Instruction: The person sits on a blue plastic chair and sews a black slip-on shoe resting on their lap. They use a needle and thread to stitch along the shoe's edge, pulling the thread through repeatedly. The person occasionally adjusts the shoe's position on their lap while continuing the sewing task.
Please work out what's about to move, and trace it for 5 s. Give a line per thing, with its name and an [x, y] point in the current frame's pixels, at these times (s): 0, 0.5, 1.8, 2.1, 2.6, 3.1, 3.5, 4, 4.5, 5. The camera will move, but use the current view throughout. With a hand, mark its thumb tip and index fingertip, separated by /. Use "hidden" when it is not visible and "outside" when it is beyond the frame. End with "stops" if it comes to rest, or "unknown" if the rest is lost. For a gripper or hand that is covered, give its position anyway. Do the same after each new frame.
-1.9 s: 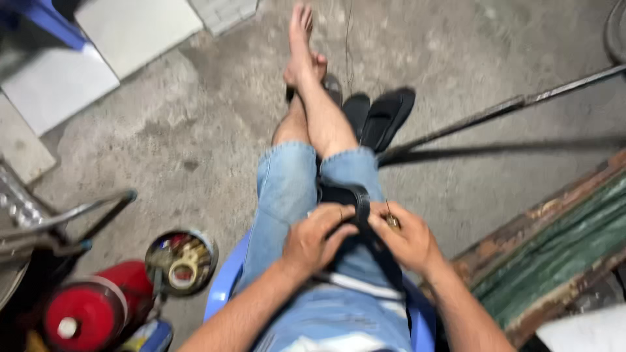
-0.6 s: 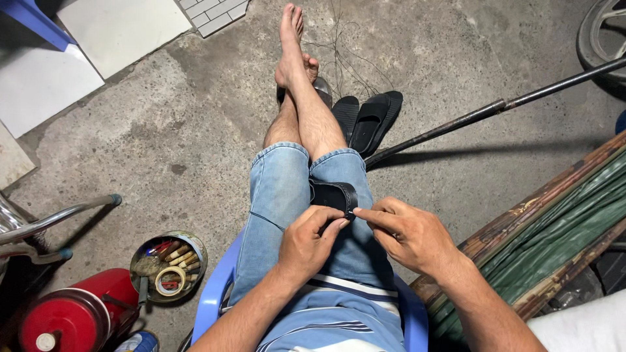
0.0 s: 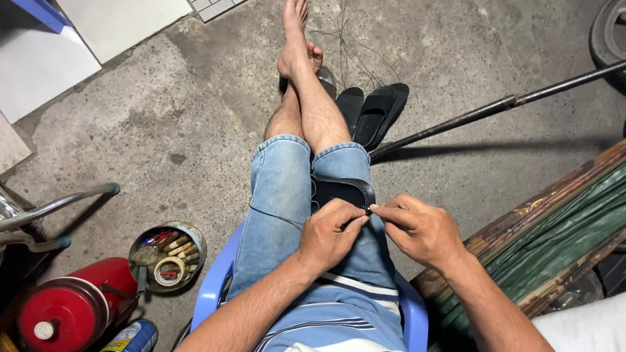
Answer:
wooden-handled sewing awl: [389, 220] [382, 219] [382, 228] [378, 229] [381, 219] [380, 215] [381, 217] [400, 235] [387, 217] [384, 221]
left hand: [365, 217]/[367, 212] [342, 234]/[343, 233] [339, 228]/[347, 209] [349, 224]/[346, 217] [360, 215]/[361, 211] [359, 214]/[364, 209] [349, 210]/[354, 207] [357, 215]/[374, 206] [337, 228]/[337, 206] [332, 231]/[333, 208]
right hand: [386, 220]/[372, 210] [383, 223]/[372, 215] [384, 235]/[369, 221] [377, 234]/[364, 222] [385, 227]/[371, 214] [378, 214]/[370, 204] [377, 219]/[367, 212] [407, 247]/[384, 220] [366, 219]/[367, 218] [368, 218]/[368, 232]

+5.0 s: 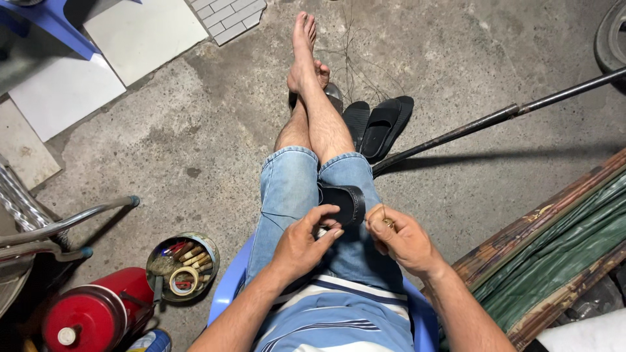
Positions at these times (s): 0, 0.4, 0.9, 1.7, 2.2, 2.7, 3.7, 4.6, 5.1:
wooden-handled sewing awl: [387, 223] [363, 228] [397, 223] [397, 227] [383, 225] [376, 220] [380, 221] [388, 219] [401, 211]
thin black thread: [280, 216] [276, 215] [319, 208] [273, 218] [293, 202] [284, 208] stops
left hand: [338, 234]/[339, 212] [342, 233]/[341, 209] [322, 228]/[331, 223] [353, 232]/[351, 201] [264, 202]/[275, 190] [356, 219]/[357, 214] [355, 215]/[362, 211] [342, 223]/[354, 198] [340, 232]/[338, 198]
right hand: [371, 220]/[372, 234] [346, 228]/[342, 219] [372, 221]/[374, 194] [376, 225]/[376, 229] [370, 223]/[358, 215] [384, 230]/[367, 218] [376, 223]/[368, 213] [364, 218]/[362, 216] [382, 212]/[381, 203]

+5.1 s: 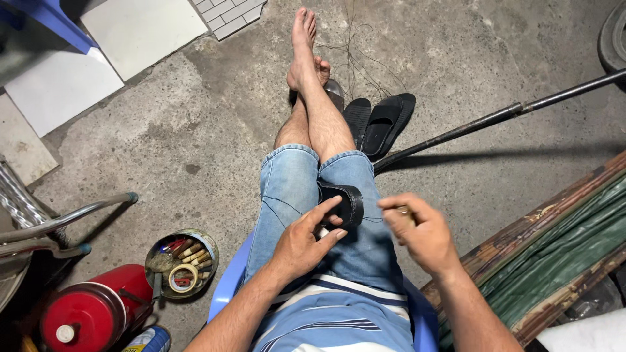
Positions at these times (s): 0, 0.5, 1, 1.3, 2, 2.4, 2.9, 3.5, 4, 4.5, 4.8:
wooden-handled sewing awl: [404, 212] [395, 222] [558, 204] [382, 227] [395, 221] [404, 224] [380, 224] [390, 219] [382, 217] [391, 229] [397, 219]
thin black thread: [284, 205] [280, 205] [385, 208] [319, 210] [340, 209] [286, 202] [275, 215] [282, 217] [274, 208] [279, 211] [276, 216]
left hand: [341, 233]/[340, 198] [334, 237]/[336, 202] [319, 219]/[324, 219] [320, 231]/[331, 228] [345, 219]/[353, 209] [244, 194]/[245, 195] [349, 225]/[347, 214] [362, 219]/[362, 215] [341, 227]/[345, 230] [360, 214]/[374, 202] [344, 211]/[362, 199]
right hand: [385, 214]/[384, 204] [375, 219]/[367, 228] [576, 168]/[582, 187] [362, 224]/[362, 211] [374, 221]/[369, 220] [384, 223]/[371, 208] [375, 223]/[362, 216] [383, 219]/[372, 211] [378, 220]/[373, 213] [391, 240]/[374, 217] [378, 225]/[373, 203]

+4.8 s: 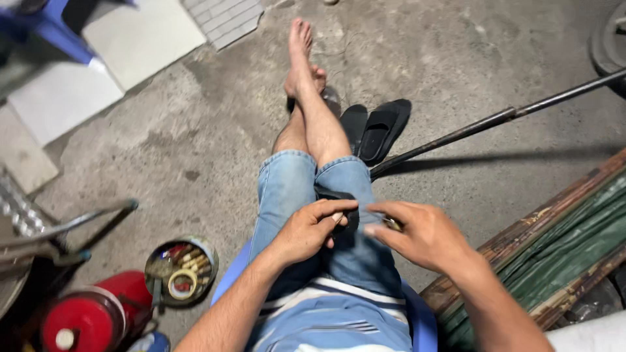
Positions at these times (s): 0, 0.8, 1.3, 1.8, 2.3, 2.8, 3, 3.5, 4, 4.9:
black slip-on shoe: [340, 207] [337, 208] [334, 209] [338, 210] [332, 210] [331, 207] [333, 204] [334, 206] [340, 223] [346, 221]
wooden-handled sewing awl: [390, 223] [393, 201] [375, 219] [385, 220] [391, 216] [373, 221] [377, 220] [380, 220] [380, 261] [404, 263]
thin black thread: [272, 221] [364, 203] [318, 213] [335, 215] [283, 204] [280, 207] [281, 206] [278, 209] [280, 206] [283, 213]
left hand: [339, 215]/[357, 204] [333, 222]/[334, 203] [318, 232]/[329, 230] [337, 226]/[347, 216] [229, 192]/[232, 192] [342, 228]/[338, 215] [347, 223]/[346, 221] [355, 224]/[354, 221] [345, 266]/[346, 259] [358, 244]/[377, 231]
right hand: [372, 229]/[367, 207] [377, 198]/[376, 198] [357, 216]/[354, 209] [365, 221]/[361, 219] [372, 214]/[360, 205] [371, 222]/[355, 218] [375, 220]/[358, 217] [375, 223]/[364, 216] [375, 264]/[365, 248] [398, 274]/[383, 248]

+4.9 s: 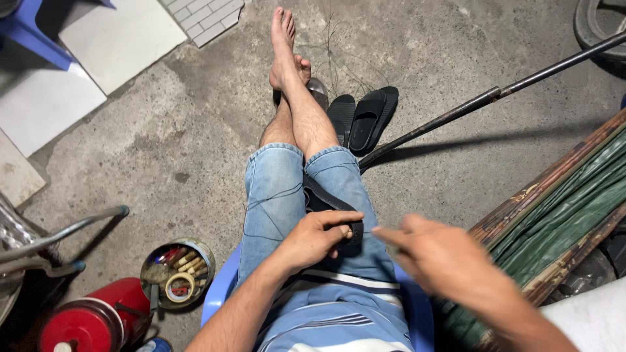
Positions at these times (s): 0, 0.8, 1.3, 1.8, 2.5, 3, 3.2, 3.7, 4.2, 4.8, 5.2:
black slip-on shoe: [333, 207] [327, 201] [325, 200] [325, 208] [325, 208] [327, 209] [327, 204] [319, 208] [319, 204] [324, 203] [324, 204]
wooden-handled sewing awl: [393, 246] [393, 231] [386, 213] [370, 227] [374, 228] [382, 226] [382, 224] [375, 207] [369, 222] [362, 225] [370, 220]
thin black thread: [270, 203] [267, 203] [266, 204] [270, 204] [266, 210] [351, 227] [317, 219] [301, 211] [247, 229] [264, 222] [268, 222]
left hand: [346, 230]/[365, 217] [345, 230]/[346, 207] [342, 234]/[343, 208] [325, 246]/[323, 208] [309, 242]/[321, 237] [338, 256]/[327, 215] [323, 228]/[335, 216] [290, 212]/[294, 218] [331, 239]/[327, 220] [346, 229]/[345, 224] [353, 226]/[354, 223]
right hand: [388, 258]/[372, 233] [369, 242]/[374, 238] [364, 216]/[364, 221] [350, 231]/[336, 227] [357, 230]/[349, 202] [359, 229]/[352, 228] [359, 227]/[354, 223] [363, 208]/[348, 200] [362, 229]/[341, 220] [371, 230]/[356, 217] [367, 223]/[363, 219]

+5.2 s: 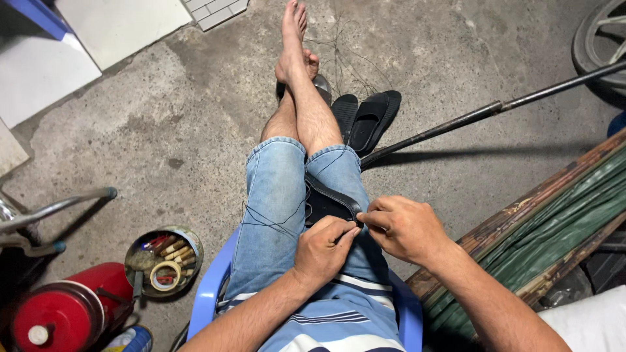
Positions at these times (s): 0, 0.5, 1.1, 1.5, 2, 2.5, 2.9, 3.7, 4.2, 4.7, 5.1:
black slip-on shoe: [331, 205] [335, 202] [337, 203] [331, 202] [329, 208] [329, 208] [331, 211] [324, 188] [326, 181] [320, 178] [320, 178]
wooden-handled sewing awl: [372, 225] [370, 233] [396, 233] [376, 226] [363, 217] [377, 225] [385, 224] [376, 241] [374, 214] [372, 207] [373, 216]
thin black thread: [272, 220] [270, 222] [369, 225] [261, 222] [310, 216] [310, 220] [311, 214] [355, 184] [355, 184] [259, 227] [272, 204]
left hand: [357, 230]/[357, 227] [350, 234]/[354, 232] [343, 222]/[356, 212] [335, 241]/[343, 211] [322, 219]/[326, 204] [310, 244]/[320, 245] [316, 241]/[322, 235] [341, 249]/[334, 212] [339, 220]/[332, 190] [325, 221]/[329, 220] [202, 205]/[198, 187]
right hand: [369, 228]/[365, 223] [365, 238]/[360, 232] [406, 251]/[379, 223] [356, 229]/[359, 237] [354, 213]/[353, 219] [365, 224]/[363, 198] [364, 227]/[354, 226] [351, 237]/[354, 237] [353, 210]/[355, 214] [358, 214]/[354, 210] [367, 221]/[348, 210]

